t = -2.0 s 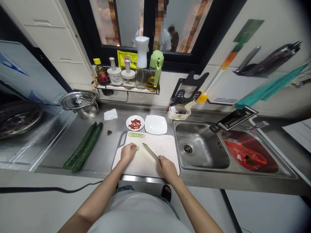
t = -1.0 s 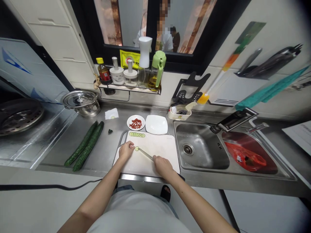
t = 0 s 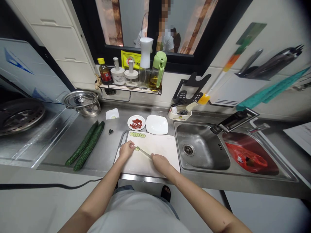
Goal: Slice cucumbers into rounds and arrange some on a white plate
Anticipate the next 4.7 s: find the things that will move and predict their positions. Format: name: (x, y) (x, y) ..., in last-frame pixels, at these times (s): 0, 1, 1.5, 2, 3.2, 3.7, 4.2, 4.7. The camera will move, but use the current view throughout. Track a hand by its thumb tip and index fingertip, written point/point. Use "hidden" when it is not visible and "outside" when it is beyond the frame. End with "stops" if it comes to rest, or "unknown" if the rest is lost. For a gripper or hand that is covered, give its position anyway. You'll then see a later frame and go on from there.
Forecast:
pale green kitchen knife: (147, 154) (147, 155) (146, 154) (147, 153) (161, 151) stops
round cucumber slice: (138, 149) (138, 149) (138, 149) (138, 149) (138, 148) (138, 149) (134, 142) (132, 139)
left hand: (134, 147)/(133, 145) (134, 147)/(133, 145) (134, 147)/(134, 145) (134, 147)/(133, 145) (137, 148)/(136, 146) (137, 148)/(137, 148) (132, 141)/(133, 140) (129, 138)/(130, 139)
right hand: (155, 159)/(153, 159) (156, 160)/(154, 160) (154, 157)/(152, 159) (155, 155)/(153, 156) (165, 160)/(164, 158) stops

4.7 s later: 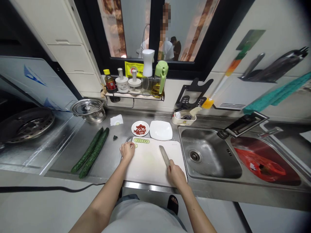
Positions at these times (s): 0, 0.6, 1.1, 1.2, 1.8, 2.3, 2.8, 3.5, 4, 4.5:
pale green kitchen knife: (165, 157) (165, 157) (165, 157) (165, 157) (157, 163) (155, 164) (154, 163) (153, 160) (154, 162) (153, 160)
round cucumber slice: (148, 142) (148, 141) (148, 147) (147, 150) (145, 153) stops
left hand: (133, 145)/(134, 146) (147, 141)/(148, 141) (147, 146)/(147, 145) (146, 149)/(146, 148) (141, 152)/(141, 151) stops
right hand: (170, 166)/(169, 164) (170, 167)/(168, 164) (170, 166)/(168, 164) (170, 166)/(168, 164) (167, 173)/(164, 171) (165, 174)/(161, 171) (164, 173)/(160, 169) (161, 168)/(158, 166) (164, 172)/(160, 169) (161, 167)/(158, 165)

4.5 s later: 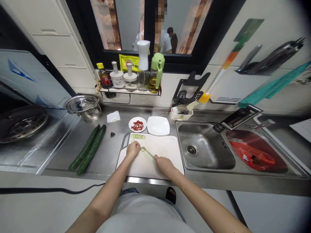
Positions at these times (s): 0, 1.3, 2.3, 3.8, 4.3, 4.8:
pale green kitchen knife: (151, 155) (152, 155) (157, 154) (162, 152) stops
round cucumber slice: (143, 149) (143, 149) (144, 149) (134, 143) hidden hidden
left hand: (140, 148)/(139, 146) (140, 147)/(139, 147) (141, 149)/(140, 147) (131, 143)/(132, 144) (139, 140)/(139, 138) (143, 137)/(143, 136)
right hand: (159, 161)/(156, 160) (160, 161)/(158, 161) (165, 163)/(163, 160) (167, 162)/(166, 159) stops

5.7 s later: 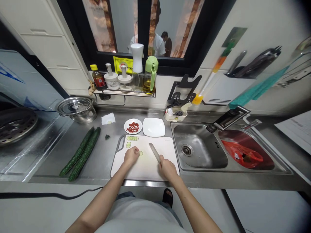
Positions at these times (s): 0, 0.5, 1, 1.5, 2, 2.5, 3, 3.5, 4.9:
pale green kitchen knife: (155, 154) (151, 163) (150, 162) (148, 162) (147, 161) (149, 162) (148, 160) stops
right hand: (163, 163)/(160, 159) (160, 173)/(157, 169) (159, 173)/(156, 169) (157, 171)/(154, 167) (156, 168)/(152, 165) (158, 172)/(155, 168) (156, 168)/(153, 165) (156, 164)/(154, 163) (155, 163)/(153, 161)

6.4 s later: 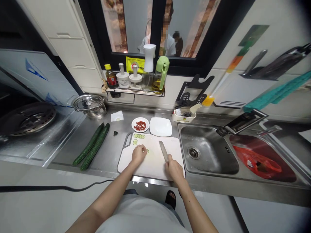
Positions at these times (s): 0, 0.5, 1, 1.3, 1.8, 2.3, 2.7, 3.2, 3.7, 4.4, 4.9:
pale green kitchen knife: (164, 153) (164, 152) (163, 151) (164, 152) (164, 152) (163, 152) (163, 152) (161, 153) (155, 160) (153, 159) (152, 157)
round cucumber slice: (147, 152) (136, 144) (135, 144) hidden hidden hidden hidden (134, 145) stops
round cucumber slice: (143, 137) (143, 137) (143, 137) (143, 137) (143, 136) (144, 138) (145, 148) (147, 150) stops
left hand: (146, 151)/(145, 151) (136, 144)/(135, 145) (133, 144)/(133, 145) (135, 142)/(136, 142) (143, 136)/(143, 136) (143, 137)/(144, 136) (144, 147)/(144, 144) (142, 149)/(143, 147) stops
right hand: (169, 162)/(168, 158) (169, 162)/(168, 158) (169, 162)/(168, 158) (169, 162)/(167, 158) (168, 162)/(167, 158) (169, 162)/(167, 159) (168, 163)/(167, 159) (168, 163)/(166, 159) (163, 170)/(160, 166) (161, 170)/(158, 166) (159, 168)/(156, 163)

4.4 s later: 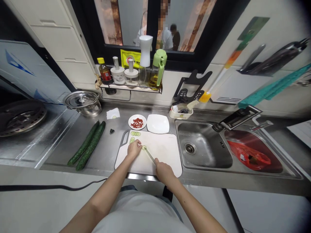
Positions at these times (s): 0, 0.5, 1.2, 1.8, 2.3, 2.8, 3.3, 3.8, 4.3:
pale green kitchen knife: (151, 157) (150, 154) (151, 156) (149, 154) (150, 153) (153, 157) (159, 152) (163, 149) (163, 149)
right hand: (159, 167)/(156, 163) (156, 165)/(154, 161) (158, 167)/(155, 163) (157, 164)/(154, 159) (158, 160)/(155, 158) (162, 167)/(159, 163) (165, 163)/(164, 159) (167, 159)/(166, 157) (167, 159)/(166, 155)

